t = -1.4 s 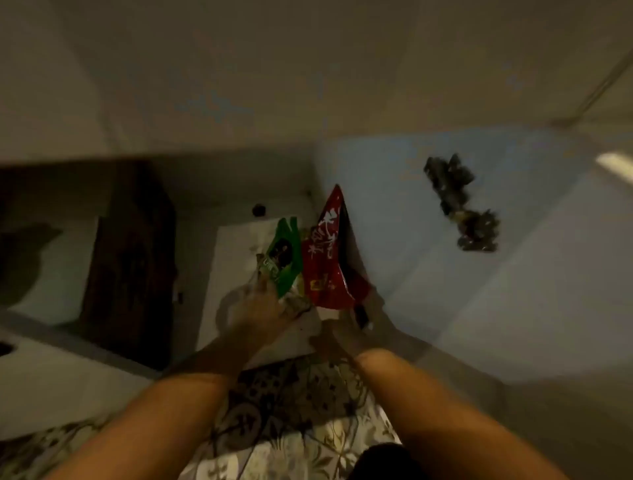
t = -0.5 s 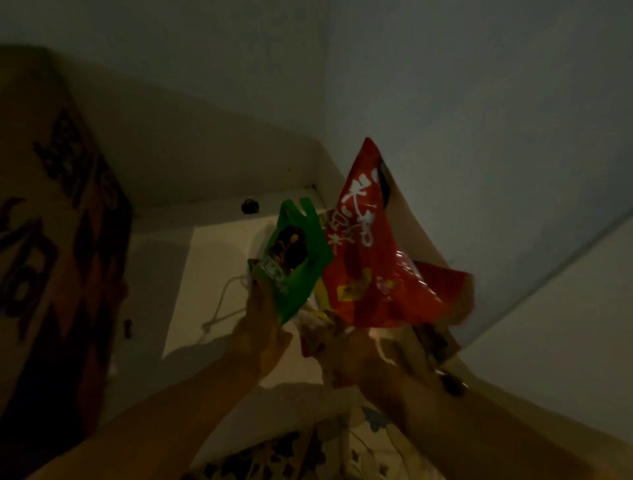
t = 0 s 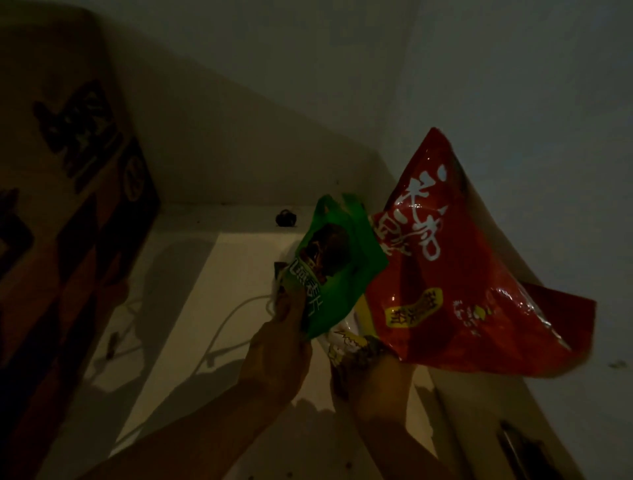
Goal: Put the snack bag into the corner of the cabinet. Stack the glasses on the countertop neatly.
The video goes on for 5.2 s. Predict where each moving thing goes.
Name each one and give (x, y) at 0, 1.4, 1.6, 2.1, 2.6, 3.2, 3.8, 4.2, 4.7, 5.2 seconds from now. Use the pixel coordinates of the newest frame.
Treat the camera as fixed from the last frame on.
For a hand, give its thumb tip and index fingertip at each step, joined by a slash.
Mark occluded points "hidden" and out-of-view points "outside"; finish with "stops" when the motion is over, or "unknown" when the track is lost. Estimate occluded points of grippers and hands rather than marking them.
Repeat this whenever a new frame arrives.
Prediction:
green snack bag: (331, 263) (317, 200) (317, 199) (307, 227) (307, 227) (307, 227) hidden hidden hidden hidden
large red snack bag: (455, 282) (411, 199) (409, 197) (391, 231) (391, 231) (391, 231) (391, 231) hidden hidden hidden
small white and yellow snack bag: (351, 344) (338, 260) (339, 261) (339, 259) (339, 259) (339, 259) hidden hidden hidden hidden
left hand: (307, 325)/(295, 275) (310, 275)/(293, 250) (315, 283)/(300, 257) (318, 358)/(307, 327) outside unknown
right hand: (348, 359)/(356, 349) (339, 276)/(355, 267) (342, 283)/(353, 282) (340, 362)/(354, 342) outside unknown

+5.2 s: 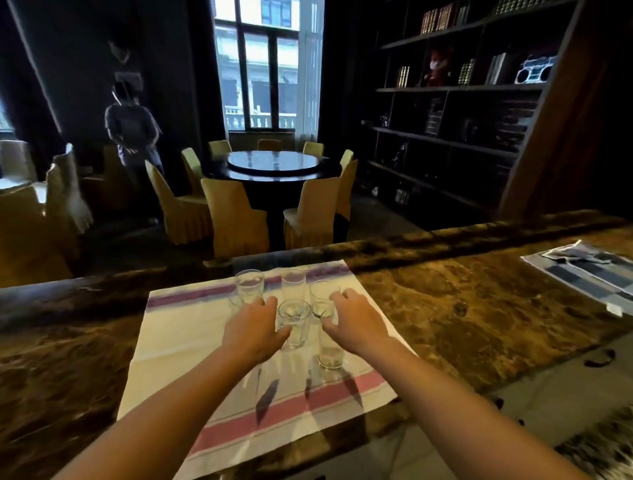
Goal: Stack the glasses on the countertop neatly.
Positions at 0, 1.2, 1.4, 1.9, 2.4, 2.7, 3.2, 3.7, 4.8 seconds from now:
tall clear glass: (294, 285) (288, 263) (283, 270) (281, 341) (277, 355) stops
tall clear glass: (329, 338) (330, 329) (329, 328) (320, 322) (303, 344) (304, 349) (305, 346) (309, 342) (309, 342)
left hand: (297, 322)/(278, 297) (297, 259)/(298, 243) (298, 266)/(298, 247) (301, 334)/(298, 308) (297, 347)/(289, 316) (298, 346)/(289, 316) (302, 347)/(293, 314) (267, 283)/(266, 270) (267, 281)/(257, 257)
right hand: (319, 313)/(329, 295) (323, 333)/(316, 308) (324, 327)/(318, 303) (314, 322)/(306, 296) (296, 349)/(287, 316) (296, 351)/(290, 319) (292, 347)/(289, 312) (299, 281)/(296, 270) (321, 290)/(310, 263)

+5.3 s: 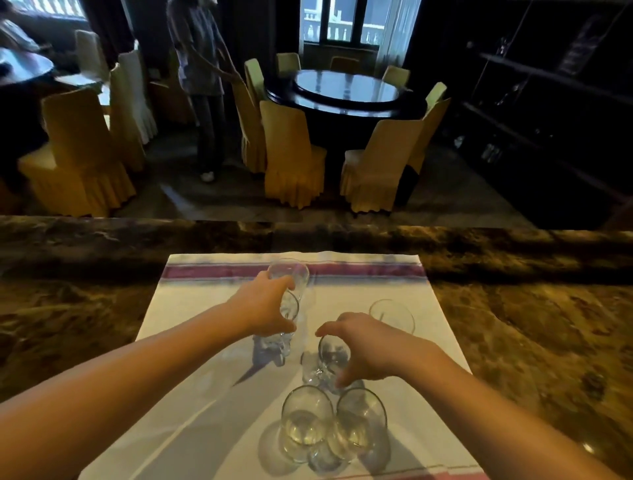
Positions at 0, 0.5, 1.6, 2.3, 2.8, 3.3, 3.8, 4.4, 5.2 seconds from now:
clear glass mug with handle: (279, 320) (279, 322) (299, 349) (303, 358) stops
clear glass mug with handle: (335, 356) (321, 327) (343, 348) (346, 354) stops
short clear tumbler: (289, 277) (289, 277) (289, 277) (289, 277) (289, 277) (290, 285) (279, 293) (276, 297) (304, 303)
short clear tumbler: (392, 320) (392, 320) (392, 320) (392, 320) (392, 320) (385, 328) (388, 322) (334, 288) (340, 304)
left hand: (301, 326)/(297, 282) (298, 330)/(297, 286) (319, 361)/(314, 311) (325, 372)/(320, 321) (313, 280)/(312, 250) (300, 300)/(308, 259) (296, 306)/(294, 268) (292, 310)/(287, 268) (330, 321)/(313, 277)
right hand: (331, 384)/(314, 329) (326, 346)/(301, 309) (351, 367)/(320, 323) (350, 375)/(325, 328) (393, 315)/(374, 276) (384, 340)/(366, 296) (384, 339)/(370, 293) (325, 298)/(321, 257) (325, 322)/(332, 282)

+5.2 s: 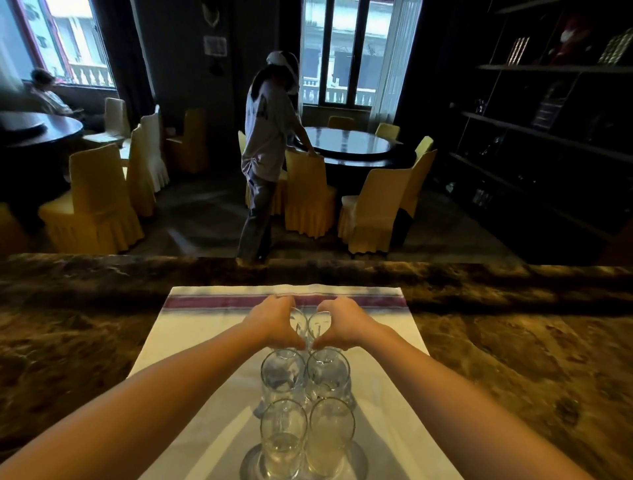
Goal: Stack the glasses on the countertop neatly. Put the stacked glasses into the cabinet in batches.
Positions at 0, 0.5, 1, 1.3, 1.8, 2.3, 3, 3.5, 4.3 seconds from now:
tall clear glass: (284, 437) (284, 437) (284, 437) (284, 437) (284, 437) (285, 435) (285, 433) outside outside
tall clear glass: (330, 435) (330, 435) (330, 435) (330, 435) (330, 435) (327, 436) (325, 436) outside outside
left hand: (312, 342)/(299, 303) (308, 345)/(289, 306) (297, 348)/(290, 317) (319, 437)/(317, 375) outside/(281, 438) (314, 471)/(297, 401) (304, 474)/(306, 408) outside outside
right hand: (309, 344)/(316, 308) (303, 345)/(315, 312) (338, 334)/(342, 311) (322, 433)/(316, 376) outside/(340, 446) (329, 479)/(341, 404) (319, 464)/(318, 395) outside outside

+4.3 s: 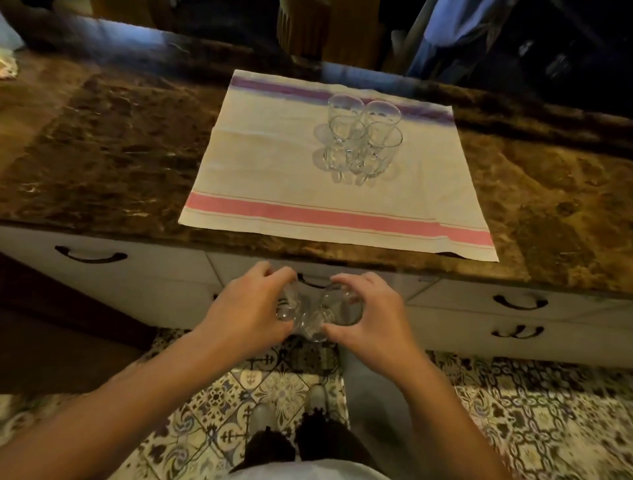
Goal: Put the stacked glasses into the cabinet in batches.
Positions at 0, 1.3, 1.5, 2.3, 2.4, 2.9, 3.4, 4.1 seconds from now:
tall clear glass: (288, 305) (276, 329) (278, 329) (286, 304) (286, 302) (298, 296) stops
tall clear glass: (333, 311) (309, 327) (299, 328) (309, 309) (310, 308) (310, 297) (308, 297) (306, 292)
left hand: (303, 320)/(302, 273) (285, 333)/(285, 308) (280, 333)/(284, 310) (289, 308)/(290, 293) (289, 307)/(290, 292) (302, 300)/(303, 288) (300, 301)/(301, 286) (300, 296)/(301, 283)
right hand: (319, 322)/(328, 273) (301, 334)/(303, 308) (291, 333)/(293, 315) (304, 316)/(308, 297) (305, 314)/(309, 295) (307, 300)/(313, 285) (306, 300)/(312, 286) (306, 293)/(310, 286)

